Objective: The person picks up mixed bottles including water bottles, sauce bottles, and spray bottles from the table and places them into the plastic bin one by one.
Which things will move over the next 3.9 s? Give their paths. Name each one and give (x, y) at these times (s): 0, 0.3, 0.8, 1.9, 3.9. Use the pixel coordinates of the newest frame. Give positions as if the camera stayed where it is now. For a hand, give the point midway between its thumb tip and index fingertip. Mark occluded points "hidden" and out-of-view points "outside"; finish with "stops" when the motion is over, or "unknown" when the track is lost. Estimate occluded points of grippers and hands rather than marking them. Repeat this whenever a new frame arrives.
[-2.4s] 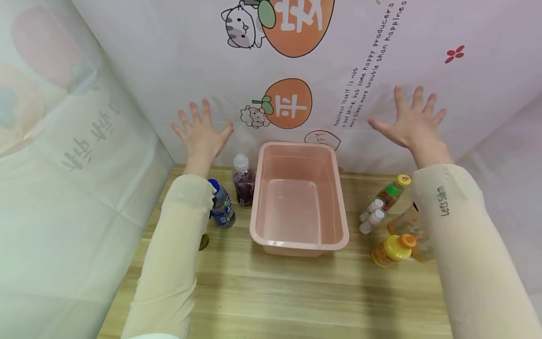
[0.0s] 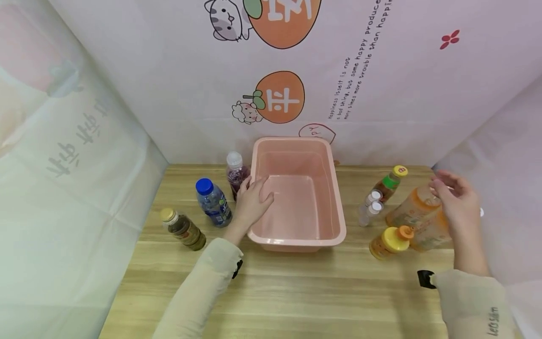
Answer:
orange drink bottle with white cap: (438, 231) (438, 231) (438, 231) (435, 224) (409, 160)
right hand: (443, 177) (466, 180) (481, 191) (482, 207) (481, 115)

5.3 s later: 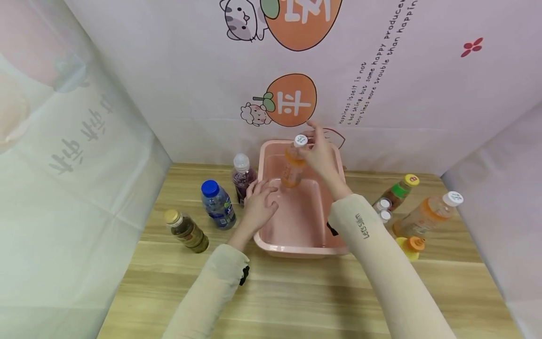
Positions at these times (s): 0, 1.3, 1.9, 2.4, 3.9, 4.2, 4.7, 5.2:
orange drink bottle with white cap: (295, 165) (280, 171) (278, 166) stops
right hand: (308, 135) (294, 145) (307, 147) (339, 138) (473, 165) (475, 178) (463, 192) (458, 194)

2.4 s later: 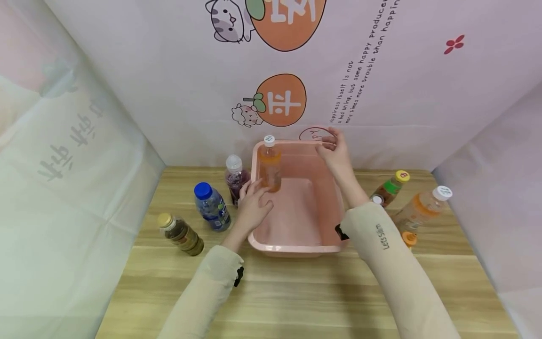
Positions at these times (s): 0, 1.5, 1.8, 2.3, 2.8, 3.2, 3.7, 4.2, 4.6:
orange drink bottle with white cap: (419, 211) (419, 211) (419, 211) (419, 211) (417, 211) (418, 210) (428, 207) (442, 192) (446, 178)
right hand: (329, 137) (459, 159) (463, 172) (452, 187) (447, 189) (449, 192) (464, 185) (489, 163) (494, 142)

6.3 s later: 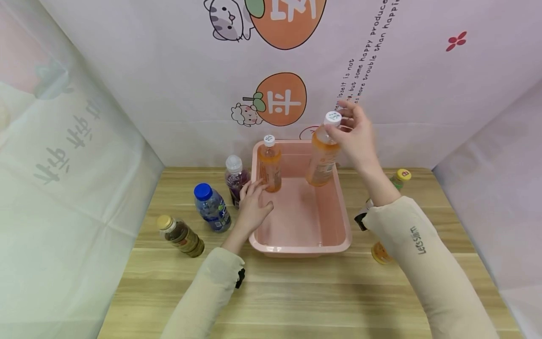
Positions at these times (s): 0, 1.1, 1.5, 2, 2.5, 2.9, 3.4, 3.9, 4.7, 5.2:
orange drink bottle with white cap: (324, 153) (294, 170) stops
right hand: (337, 114) (306, 146) (304, 149) (305, 148) (305, 145) (307, 145) (318, 142) (336, 136) (396, 139) (418, 152)

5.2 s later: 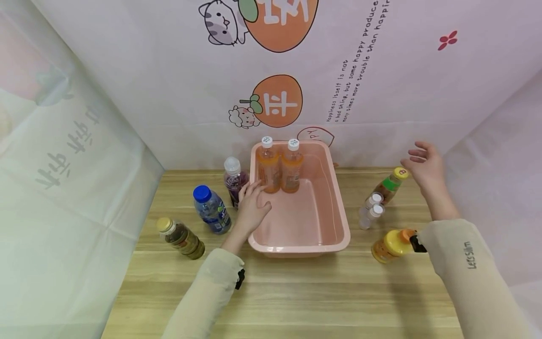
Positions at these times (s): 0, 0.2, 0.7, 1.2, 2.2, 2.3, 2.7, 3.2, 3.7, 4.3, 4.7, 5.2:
sauce bottle with green label and yellow cap: (387, 188) (387, 188) (387, 188) (387, 188) (389, 188) (391, 186) (398, 171) (383, 149) (348, 144) (328, 146) (317, 154) (315, 166)
right hand: (414, 150) (415, 156) (405, 164) (403, 166) (409, 165) (412, 162) (426, 141) (414, 110) (374, 103) (345, 107) (335, 116) (330, 135)

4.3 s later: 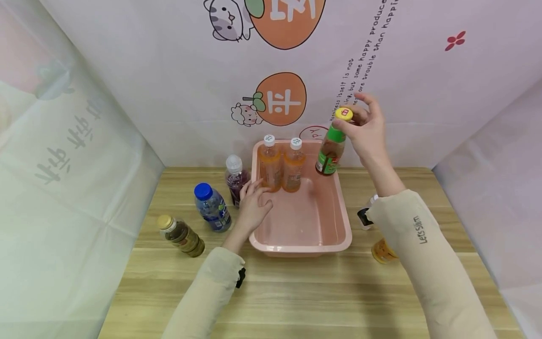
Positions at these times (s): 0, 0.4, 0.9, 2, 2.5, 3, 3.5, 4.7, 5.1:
sauce bottle with green label and yellow cap: (333, 146) (321, 154) (318, 166) (313, 172) (312, 175) stops
right hand: (350, 107) (340, 115) (333, 134) (324, 143) (325, 147) (320, 151) (324, 152) (336, 180) (331, 182)

